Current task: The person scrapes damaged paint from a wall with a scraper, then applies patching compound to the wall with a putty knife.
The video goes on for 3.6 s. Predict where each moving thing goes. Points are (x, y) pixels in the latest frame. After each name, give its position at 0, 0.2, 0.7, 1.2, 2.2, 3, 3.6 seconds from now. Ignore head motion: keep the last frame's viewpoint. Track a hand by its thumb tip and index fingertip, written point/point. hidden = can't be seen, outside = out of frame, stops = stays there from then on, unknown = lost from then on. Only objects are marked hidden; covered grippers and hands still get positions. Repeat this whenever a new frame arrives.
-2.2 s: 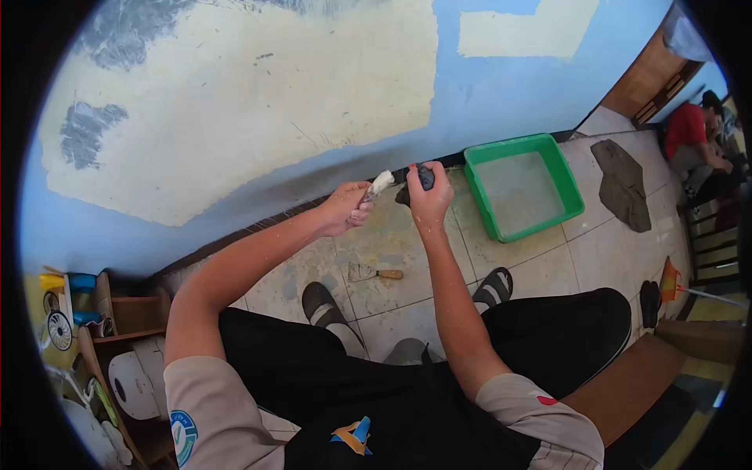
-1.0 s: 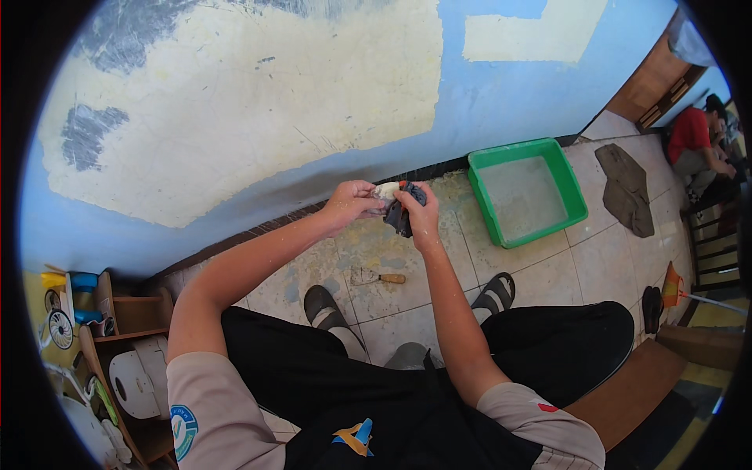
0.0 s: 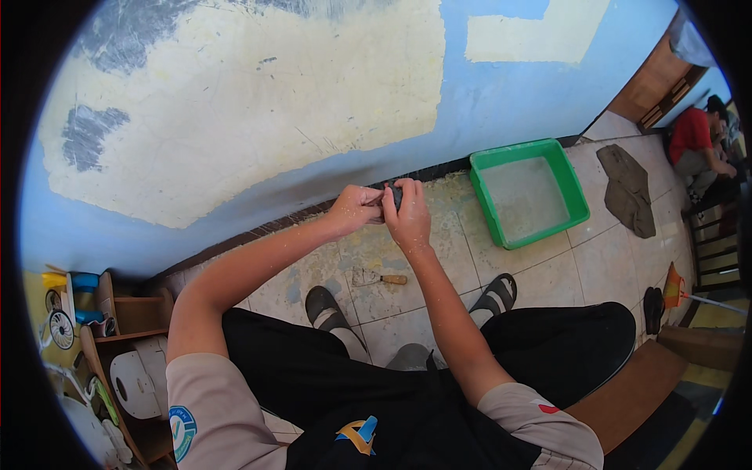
folded piece of sandpaper: (376, 204) (384, 206) (372, 210) (367, 208) (368, 214) (359, 194) (360, 198)
dark rag with red trim: (394, 199) (406, 200) (392, 203) (402, 205) (392, 203) (374, 214) (454, 240)
left hand: (386, 207)/(394, 199) (386, 212)/(396, 200) (380, 213)/(389, 201) (366, 214)/(375, 198) (367, 216)/(377, 201) (355, 198)/(362, 181) (357, 200)/(361, 187)
right hand: (387, 191)/(399, 187) (401, 189)/(408, 188) (388, 194)/(394, 193) (394, 193)/(394, 198) (386, 194)/(388, 195) (369, 206)/(372, 208) (462, 231)/(476, 230)

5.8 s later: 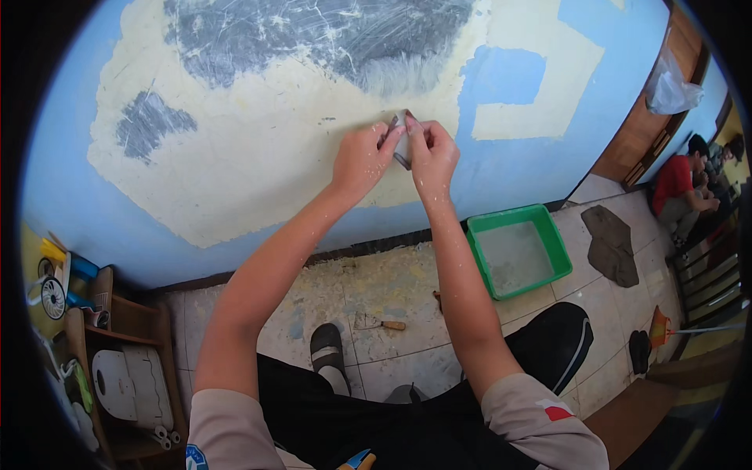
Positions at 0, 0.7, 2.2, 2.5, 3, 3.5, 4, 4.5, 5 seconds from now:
folded piece of sandpaper: (402, 139) (397, 121) (401, 111) (400, 111) (401, 90) (415, 100) (413, 115) (414, 114) (427, 107)
left hand: (398, 130)/(385, 144) (394, 102)/(372, 116) (395, 104)/(376, 115) (396, 106)/(377, 118) (400, 88)/(381, 100) (408, 89)/(390, 100) (411, 108)/(389, 120) (412, 105)/(392, 117) (423, 100)/(404, 109)
right hand: (414, 123)/(413, 134) (403, 105)/(408, 123) (407, 103)/(413, 120) (409, 104)/(414, 122) (412, 85)/(417, 104) (419, 91)/(423, 109) (421, 106)/(424, 124) (423, 102)/(425, 121) (434, 94)/(435, 113)

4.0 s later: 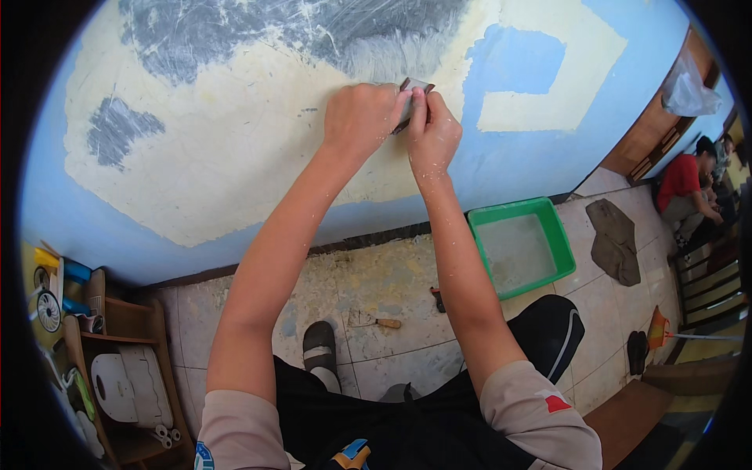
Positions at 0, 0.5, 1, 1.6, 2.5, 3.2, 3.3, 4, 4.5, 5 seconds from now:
folded piece of sandpaper: (409, 102) (410, 101) (425, 93) (427, 50) (420, 58) (411, 108) (410, 95) (406, 99) (412, 53) (404, 91)
left hand: (406, 95)/(381, 109) (408, 91)/(385, 105) (421, 85)/(398, 95) (424, 43)/(400, 58) (418, 55)/(393, 68) (414, 93)/(389, 105) (411, 82)/(387, 94) (406, 80)/(383, 91) (411, 50)/(385, 65) (404, 74)/(382, 84)
right hand: (419, 92)/(422, 112) (421, 87)/(423, 109) (434, 78)/(435, 100) (439, 40)/(442, 63) (432, 54)/(437, 73) (423, 89)/(427, 108) (422, 80)/(426, 99) (420, 77)/(420, 96) (422, 52)/(424, 72) (413, 74)/(416, 93)

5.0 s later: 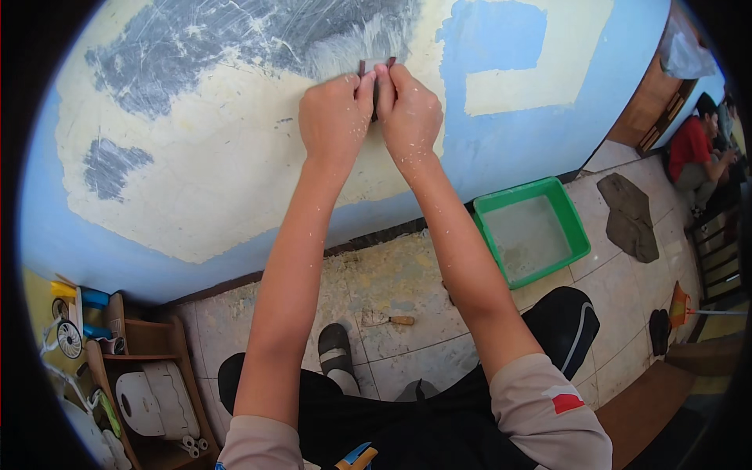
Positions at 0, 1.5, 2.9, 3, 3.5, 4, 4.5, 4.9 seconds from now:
folded piece of sandpaper: (376, 85) (334, 101) (322, 77) (315, 65) (312, 100) (298, 77) (316, 95) (312, 66)
left hand: (372, 68)/(353, 81) (325, 82)/(314, 96) (314, 72)/(301, 83) (310, 62)/(296, 74) (301, 83)/(295, 101) (296, 77)/(284, 92) (307, 82)/(297, 98) (306, 61)/(295, 77)
right hand: (382, 66)/(390, 84) (342, 80)/(350, 97) (334, 65)/(346, 80) (328, 55)/(342, 70) (320, 81)/(333, 90) (309, 66)/(323, 74) (324, 77)/(340, 90) (322, 52)/(337, 71)

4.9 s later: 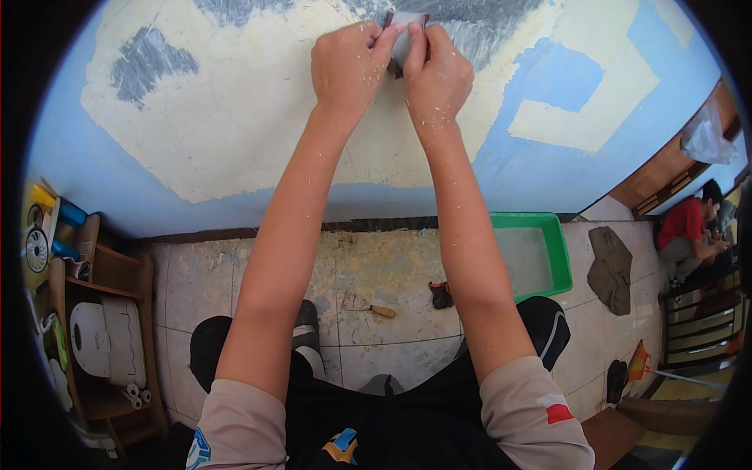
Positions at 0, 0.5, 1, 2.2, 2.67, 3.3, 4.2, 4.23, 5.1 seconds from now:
folded piece of sandpaper: (402, 41) (400, 133) (380, 247) (463, 103) (461, 88) (459, 82) (411, 216) (406, 223) (393, 278)
left hand: (400, 34)/(379, 44) (394, 126)/(379, 141) (380, 232)/(369, 235) (459, 98)/(442, 112) (456, 78)/(437, 86) (455, 73)/(430, 79) (432, 133)/(412, 115) (432, 144)/(410, 126) (370, 239)/(366, 215)
right hand: (417, 32)/(422, 55) (406, 126)/(412, 136) (383, 233)/(391, 237) (474, 94)/(481, 110) (475, 77)/(474, 94) (471, 73)/(474, 92) (410, 203)/(420, 203) (405, 216)/(415, 216) (379, 308)/(384, 300)

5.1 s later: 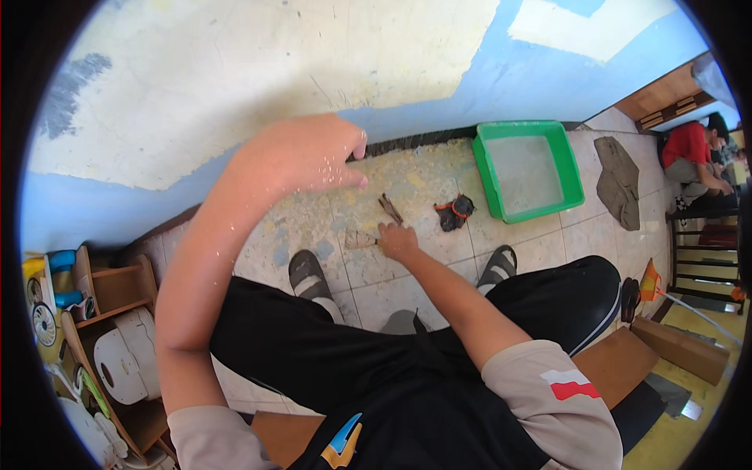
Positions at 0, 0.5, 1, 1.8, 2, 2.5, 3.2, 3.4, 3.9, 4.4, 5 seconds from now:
metal scraper with wooden handle: (372, 242) (352, 215) (440, 149) (490, 77) (486, 76) (494, 73) (506, 56) (507, 58) (525, 42) (514, 54) (518, 36)
left hand: (352, 184)/(343, 156) (344, 191)/(331, 164) (367, 180)/(354, 154) (397, 217)/(390, 188) (421, 146)/(435, 120) (447, 84)/(482, 61) (457, 75)/(493, 49) (450, 87)/(494, 50) (466, 71)/(504, 38) (455, 86)/(498, 50) (458, 66)/(492, 35)
right hand: (379, 243)/(383, 233) (355, 226)/(360, 229) (431, 145)/(422, 164) (474, 82)/(472, 110) (474, 82)/(472, 111) (470, 80)/(462, 108) (480, 66)/(470, 96) (483, 68)/(473, 98) (496, 51)/(486, 82) (490, 65)/(489, 98) (491, 47)/(481, 76)

